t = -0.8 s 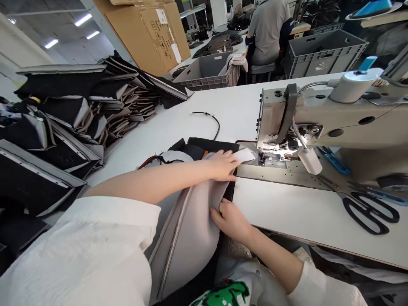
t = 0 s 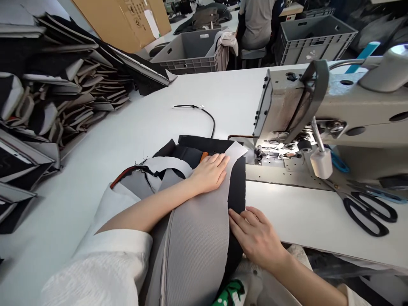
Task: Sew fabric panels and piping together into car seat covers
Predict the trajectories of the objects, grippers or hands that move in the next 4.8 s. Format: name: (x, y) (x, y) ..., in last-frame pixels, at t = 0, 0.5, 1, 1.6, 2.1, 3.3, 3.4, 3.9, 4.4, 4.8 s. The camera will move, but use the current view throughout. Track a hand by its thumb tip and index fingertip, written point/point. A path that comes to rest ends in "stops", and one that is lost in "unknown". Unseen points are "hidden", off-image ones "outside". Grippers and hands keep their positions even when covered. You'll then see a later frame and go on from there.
grey and black car seat cover: (185, 217) (197, 223) (208, 223) (211, 215) (211, 218) (209, 225) (209, 226) (207, 215) (202, 197) (195, 206)
left hand: (226, 172)/(230, 159) (251, 177)/(248, 166) (255, 177)/(252, 164) (261, 175)/(259, 163) (261, 173)/(258, 160) (260, 179)/(257, 170) (261, 179)/(256, 171) (257, 167)/(255, 169) (256, 173)/(257, 168) (251, 169)/(256, 166)
right hand: (239, 228)/(229, 217) (248, 238)/(236, 227) (255, 239)/(242, 227) (255, 232)/(245, 223) (257, 230)/(247, 222) (252, 242)/(242, 229) (252, 243)/(242, 229) (252, 227)/(242, 217) unknown

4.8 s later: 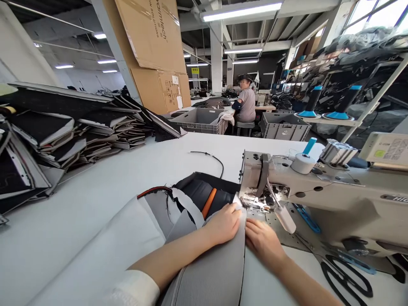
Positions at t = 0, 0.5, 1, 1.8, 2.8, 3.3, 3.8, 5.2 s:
grey and black car seat cover: (178, 255) (185, 262) (192, 261) (192, 257) (190, 247) (189, 243) (175, 266) (187, 260)
light grey strip with black piping edge: hidden hidden hidden hidden outside outside outside (261, 292)
left hand: (237, 219)/(242, 216) (243, 226)/(246, 216) (242, 227)/(246, 219) (240, 217)/(247, 212) unknown
right hand: (246, 232)/(242, 232) (255, 224)/(253, 228) (252, 243)/(255, 245) (255, 233)/(253, 233) outside unknown

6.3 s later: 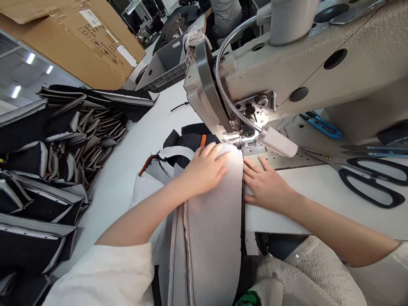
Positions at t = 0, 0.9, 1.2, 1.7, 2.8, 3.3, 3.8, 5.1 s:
grey and black car seat cover: (191, 212) (196, 214) (196, 217) (193, 218) (193, 217) (192, 212) (196, 209) (196, 205)
light grey strip with black piping edge: (251, 217) (248, 220) (249, 226) (251, 238) hidden hidden hidden hidden
left hand: (228, 172)/(234, 158) (234, 163)/(236, 151) (235, 163)/(236, 151) (236, 165)/(237, 152) (236, 164)/(238, 153) (235, 161)/(239, 152) (238, 170)/(238, 157) (245, 169)/(238, 156)
right hand: (240, 193)/(237, 174) (237, 215)/(237, 183) (238, 215)/(238, 182) (239, 218)/(235, 195) (241, 231)/(242, 235) (246, 226)/(244, 232) (247, 246)/(239, 236) (245, 214)/(240, 215)

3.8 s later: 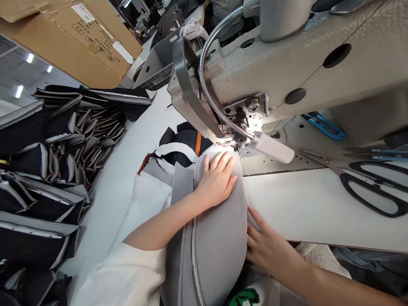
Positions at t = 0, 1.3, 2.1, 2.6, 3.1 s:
grey and black car seat cover: (191, 212) (191, 209) (190, 212) (187, 198) (188, 192)
left hand: (234, 173)/(235, 158) (242, 172)/(235, 157) (226, 192)/(235, 167) (228, 179)/(234, 157) (228, 173)/(236, 154)
right hand: (243, 250)/(236, 240) (241, 218)/(237, 219) (234, 220)/(235, 220) (239, 202)/(233, 202) (238, 191)/(229, 187)

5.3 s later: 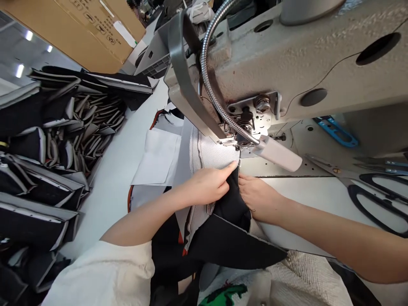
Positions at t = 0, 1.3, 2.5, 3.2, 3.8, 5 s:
grey and black car seat cover: (194, 200) (196, 194) (176, 206) (179, 200) (187, 194) (188, 190)
left hand: (223, 181)/(236, 162) (232, 164)/(239, 154) (184, 169)/(198, 155) (188, 201)/(200, 207) (209, 174)/(228, 156) (218, 176)/(237, 160)
right hand: (235, 198)/(228, 201) (261, 179)/(239, 176) (239, 212)/(240, 212) (242, 202)/(227, 192) (247, 194)/(235, 190) (250, 196)/(234, 190)

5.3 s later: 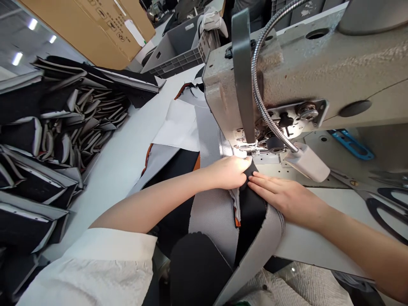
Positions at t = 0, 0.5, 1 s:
grey and black car seat cover: (204, 194) (203, 189) (188, 185)
left hand: (239, 174)/(249, 157) (247, 170)/(250, 160) (211, 174)/(224, 161)
right hand: (267, 193)/(248, 186) (260, 197)/(246, 186) (244, 196)/(237, 186)

